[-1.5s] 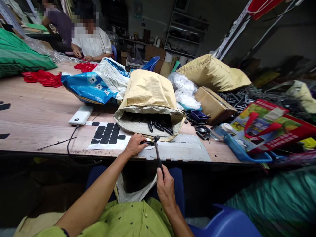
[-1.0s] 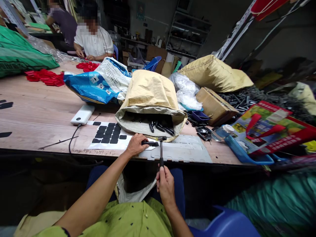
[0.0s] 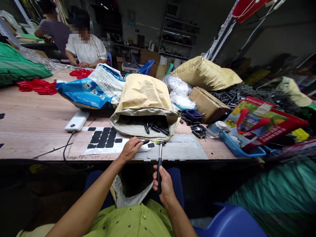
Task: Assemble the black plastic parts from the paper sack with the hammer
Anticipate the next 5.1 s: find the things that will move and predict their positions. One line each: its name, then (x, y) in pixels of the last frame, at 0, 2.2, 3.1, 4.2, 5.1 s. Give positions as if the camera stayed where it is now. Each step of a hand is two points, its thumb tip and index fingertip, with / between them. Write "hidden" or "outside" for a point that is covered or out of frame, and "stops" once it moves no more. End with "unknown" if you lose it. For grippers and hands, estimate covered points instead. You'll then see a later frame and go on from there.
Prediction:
left hand: (143, 143)/(144, 145) (143, 146)/(144, 144) (143, 147)/(144, 143) (142, 146)/(143, 145) (155, 130)/(151, 131)

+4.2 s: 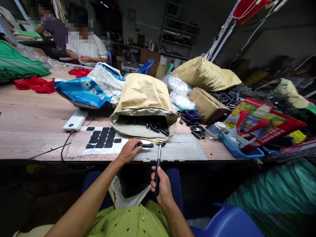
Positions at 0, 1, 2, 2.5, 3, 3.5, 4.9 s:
black plastic stick part: hidden (151, 127) (144, 144) (144, 144) (144, 144) (144, 144) hidden
left hand: (141, 146)/(142, 145) (155, 130)/(151, 131) (142, 145)/(144, 143) (142, 146)/(143, 143) (141, 146)/(142, 143) (142, 146)/(142, 144) (155, 132)/(156, 130)

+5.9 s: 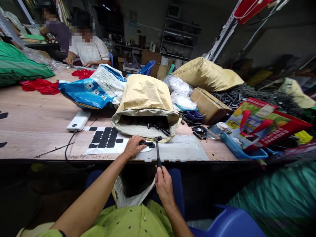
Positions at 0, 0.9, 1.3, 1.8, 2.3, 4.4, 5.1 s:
black plastic stick part: (146, 144) (145, 144) (145, 142) (145, 142) (141, 173) hidden hidden
left hand: (145, 145)/(146, 142) (144, 146)/(145, 140) (144, 144)/(145, 140) (144, 142)/(145, 141) (138, 173)/(140, 173) (147, 146)/(147, 143) (146, 146)/(146, 143)

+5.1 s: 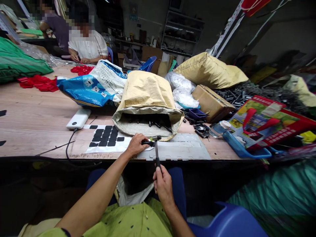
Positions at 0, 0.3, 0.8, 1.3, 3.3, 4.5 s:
black plastic stick part: (147, 142) (147, 142) (148, 141) (148, 162) hidden hidden
left hand: (148, 145)/(148, 142) (148, 144)/(148, 142) (147, 140)/(147, 143) (147, 163)/(147, 163) (149, 145)/(149, 142) (148, 146)/(148, 142)
right hand: (157, 167)/(153, 167) (162, 163)/(158, 164) (161, 163)/(157, 165) (162, 164)/(157, 166) (161, 166)/(157, 169) (162, 163)/(159, 166)

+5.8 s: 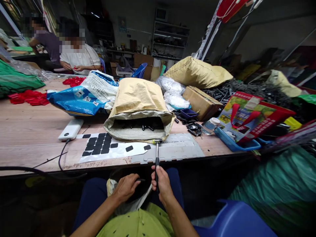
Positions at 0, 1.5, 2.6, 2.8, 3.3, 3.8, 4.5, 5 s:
black plastic stick part: hidden (142, 146) (141, 146) (141, 146) (142, 146) (140, 178) hidden hidden
left hand: (138, 181)/(139, 182) (142, 148)/(142, 145) (141, 148)/(142, 145) (141, 148)/(142, 145) (142, 146)/(143, 145) (138, 180)/(140, 179) (136, 126)/(135, 124) (138, 139)/(138, 138)

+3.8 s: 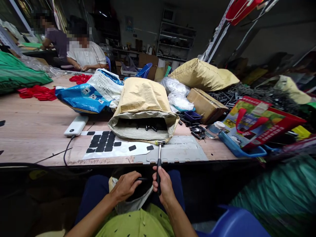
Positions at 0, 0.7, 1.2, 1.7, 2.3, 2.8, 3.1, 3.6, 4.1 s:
black plastic stick part: hidden hidden (143, 137) (145, 148) (145, 147) (145, 147) (144, 147) (147, 158) hidden
left hand: (140, 180)/(142, 179) (140, 125)/(138, 124) (141, 139)/(141, 138) (146, 149)/(146, 147) (145, 150)/(145, 147) (144, 150)/(144, 146) (144, 149)/(144, 146) (147, 161)/(147, 158) (137, 184)/(138, 184)
right hand: (159, 165)/(154, 168) (159, 165)/(154, 169) (159, 165)/(155, 168) (159, 168)/(156, 167) (157, 172)/(156, 165) (160, 165)/(157, 168) stops

